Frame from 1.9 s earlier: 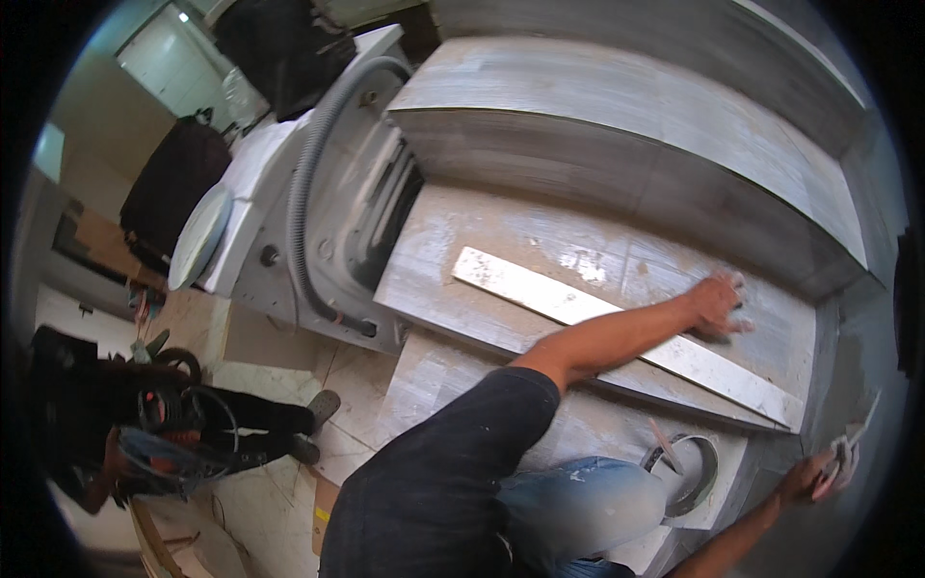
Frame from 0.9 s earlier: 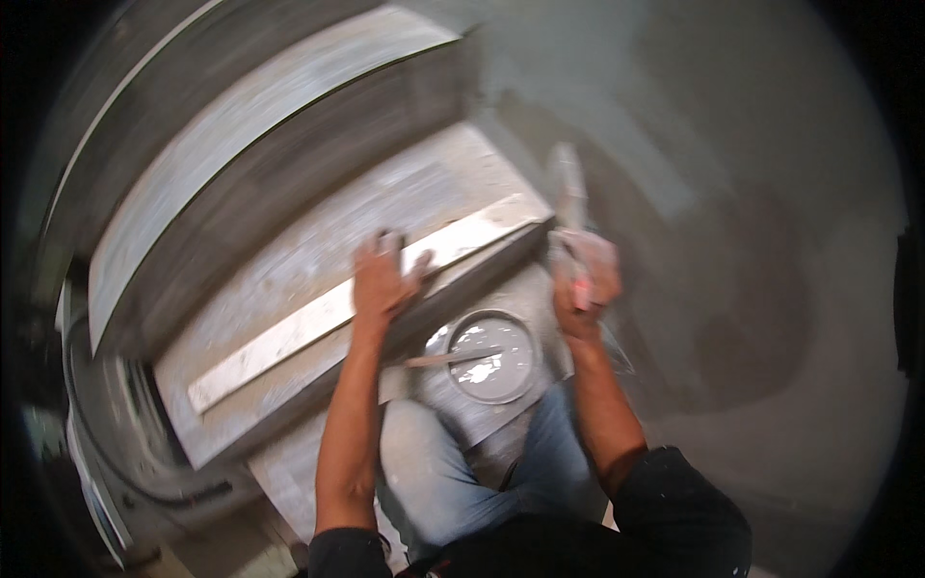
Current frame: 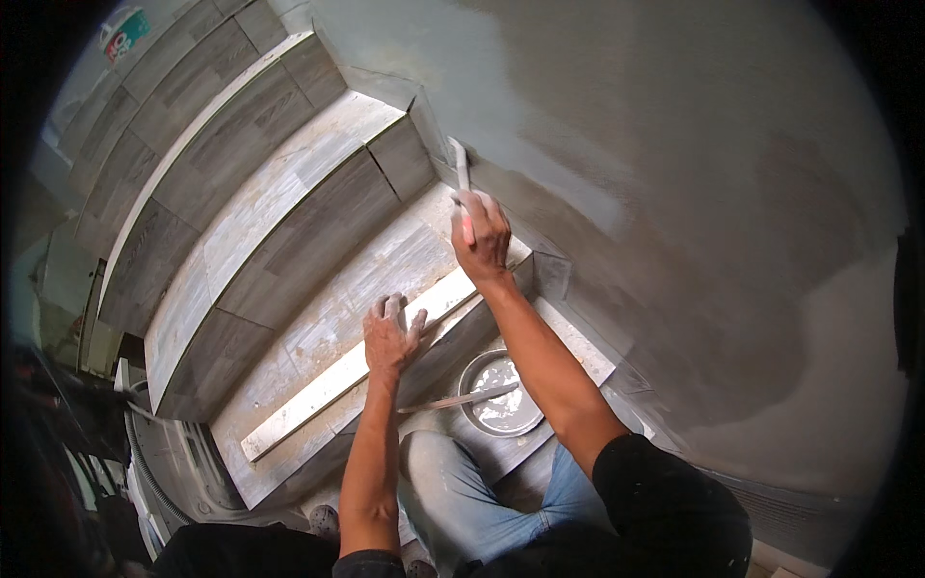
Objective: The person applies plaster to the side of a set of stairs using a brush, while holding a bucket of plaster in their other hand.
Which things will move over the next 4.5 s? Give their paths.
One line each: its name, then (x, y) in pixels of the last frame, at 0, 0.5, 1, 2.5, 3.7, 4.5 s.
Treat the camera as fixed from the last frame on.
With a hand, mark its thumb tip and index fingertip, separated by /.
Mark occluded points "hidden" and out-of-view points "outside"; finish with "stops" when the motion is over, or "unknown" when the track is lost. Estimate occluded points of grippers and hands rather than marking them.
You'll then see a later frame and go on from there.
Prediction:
paintbrush with red-tipped handle: (464, 191) (452, 196) (458, 196) (432, 143) (450, 182) (408, 147)
left hand: (420, 314)/(399, 296) (421, 315)/(399, 297) (428, 314)/(398, 299) stops
right hand: (463, 211)/(463, 195) (452, 218)/(449, 203) (460, 215)/(455, 202) (437, 162)/(433, 151) (452, 198)/(451, 187) (411, 171)/(400, 156)

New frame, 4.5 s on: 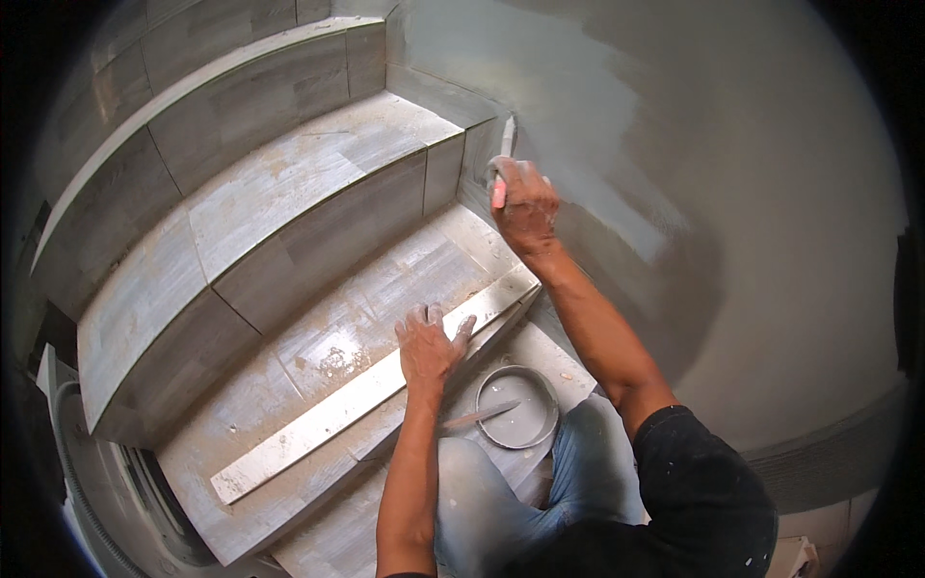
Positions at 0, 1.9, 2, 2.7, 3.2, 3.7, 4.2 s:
paintbrush with red-tipped handle: (504, 159) (490, 162) (490, 166) (497, 173) (502, 196) (498, 212) (501, 206)
right hand: (497, 181)/(496, 165) (479, 185)/(479, 170) (479, 188)/(479, 174) (493, 184)/(491, 175) (516, 214)/(504, 205) (504, 244)/(500, 228) (510, 239)/(506, 221)

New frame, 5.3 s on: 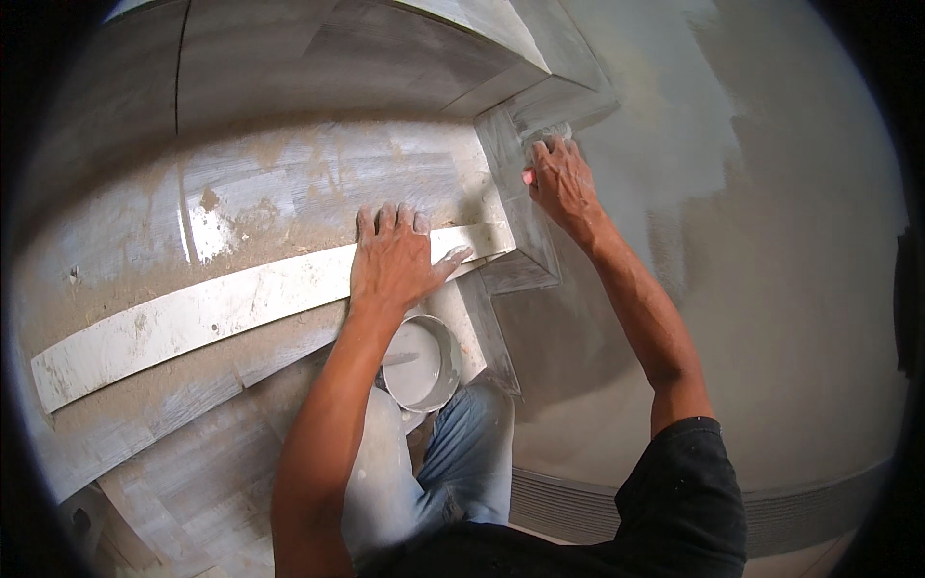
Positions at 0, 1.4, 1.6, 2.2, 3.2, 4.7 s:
paintbrush with red-tipped handle: (546, 149) (607, 129) (633, 127) (556, 105) (510, 114) (570, 90)
right hand: (528, 173)/(541, 158) (597, 141)/(609, 130) (624, 134)/(631, 122) (568, 99)/(574, 99) (524, 122)/(522, 110) (591, 92)/(578, 83)

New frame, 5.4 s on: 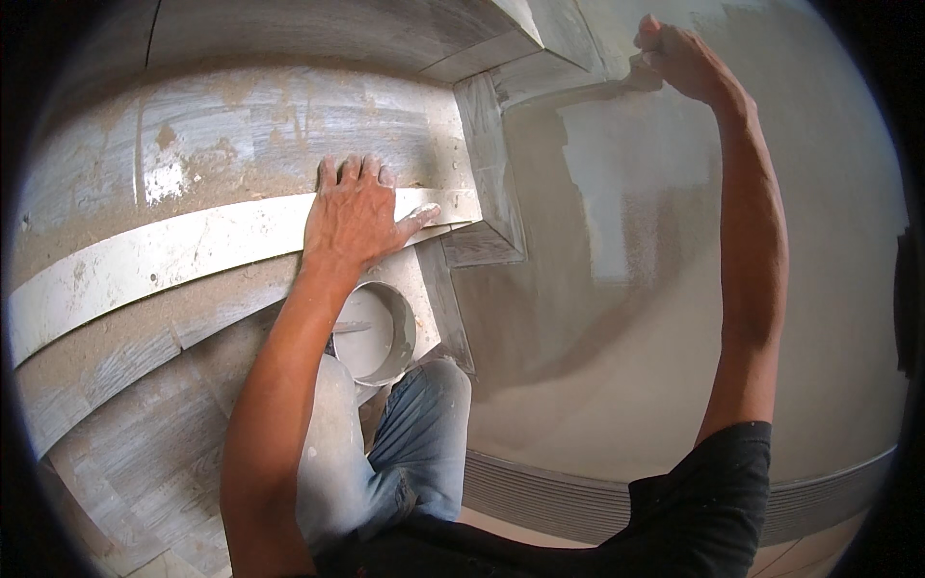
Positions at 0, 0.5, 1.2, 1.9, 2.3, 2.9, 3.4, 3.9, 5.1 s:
paintbrush with red-tipped handle: (646, 58) (532, 71) (515, 84) (637, 252) (582, 205) (561, 136) (574, 193) (554, 213) (554, 149)
left hand: (433, 213)/(378, 177) (436, 212)/(381, 177) (433, 214)/(379, 176) (408, 208)/(372, 174) (364, 194)/(340, 163) (386, 199)/(365, 174) (372, 187)/(351, 165) (377, 189)/(358, 170) (363, 184)/(348, 161)
right hand: (649, 47)/(643, 41) (531, 82)/(533, 67) (513, 82)/(520, 67) (621, 250)/(636, 252) (563, 215)/(582, 211) (545, 149)/(560, 142) (549, 202)/(578, 200) (532, 211)/(545, 211) (522, 154)/(549, 156)

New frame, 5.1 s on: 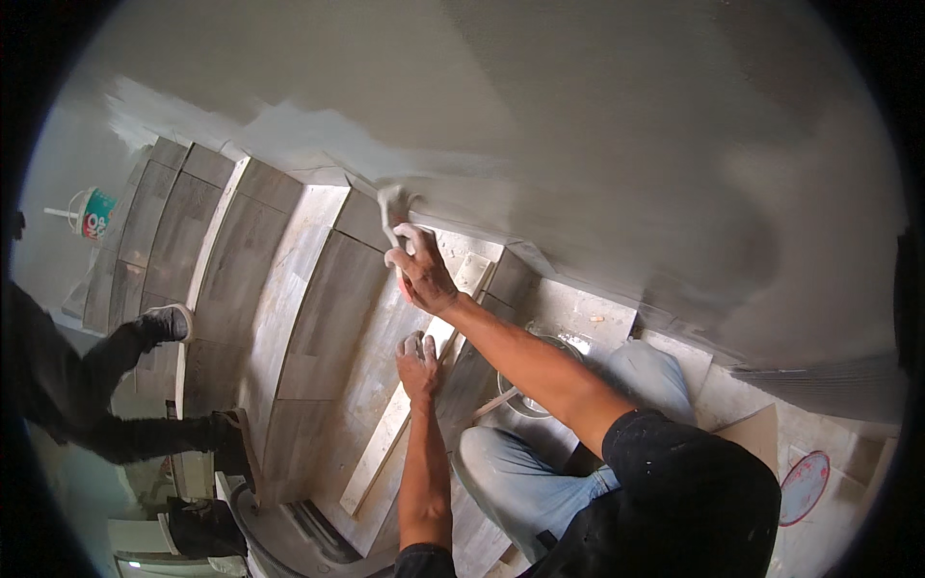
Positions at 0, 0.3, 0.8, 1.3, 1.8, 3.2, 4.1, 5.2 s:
paintbrush with red-tipped handle: (396, 236) (385, 220) (387, 234) (405, 219) (406, 222) (382, 222) (586, 288) (548, 359)
left hand: (429, 339)/(420, 335) (430, 340)/(421, 335) (426, 347)/(419, 343) (430, 343)/(419, 339) (431, 340)/(421, 336) (431, 343)/(422, 341) (433, 340)/(421, 338) (448, 350)/(425, 337)
right hand: (397, 269)/(391, 257) (391, 243)/(384, 235) (392, 262)/(383, 255) (410, 245)/(401, 234) (379, 264)/(391, 247) (386, 245)/(377, 243) (538, 321)/(555, 314) (548, 358)/(551, 349)

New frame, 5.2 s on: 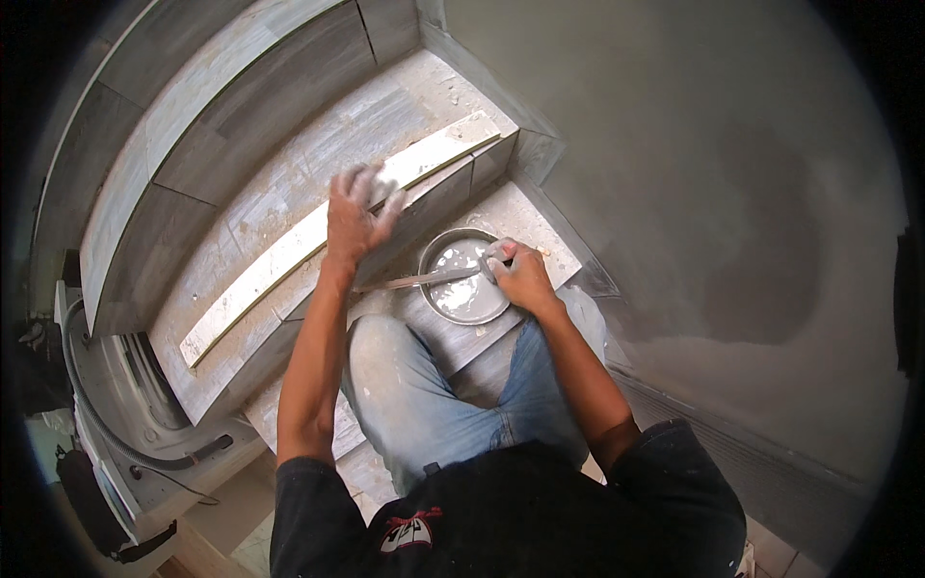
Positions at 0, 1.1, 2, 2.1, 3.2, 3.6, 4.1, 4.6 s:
paintbrush with red-tipped handle: (491, 263) (528, 261) (566, 294) (567, 296) hidden hidden hidden hidden
small bucket of gray plaster: (465, 276) (466, 275) (479, 297) (479, 302) hidden hidden hidden hidden
wooden stirring stick: (419, 280) (414, 274) (400, 296) (400, 299) (131, 515) hidden hidden hidden
left hand: (401, 196)/(382, 168) (441, 268)/(442, 283) (447, 291)/(444, 292) (450, 293)/(448, 295) (87, 483)/(132, 425) unknown
right hand: (494, 263)/(499, 254) (535, 258)/(536, 252) (567, 291)/(564, 284) (573, 294)/(570, 287) unknown

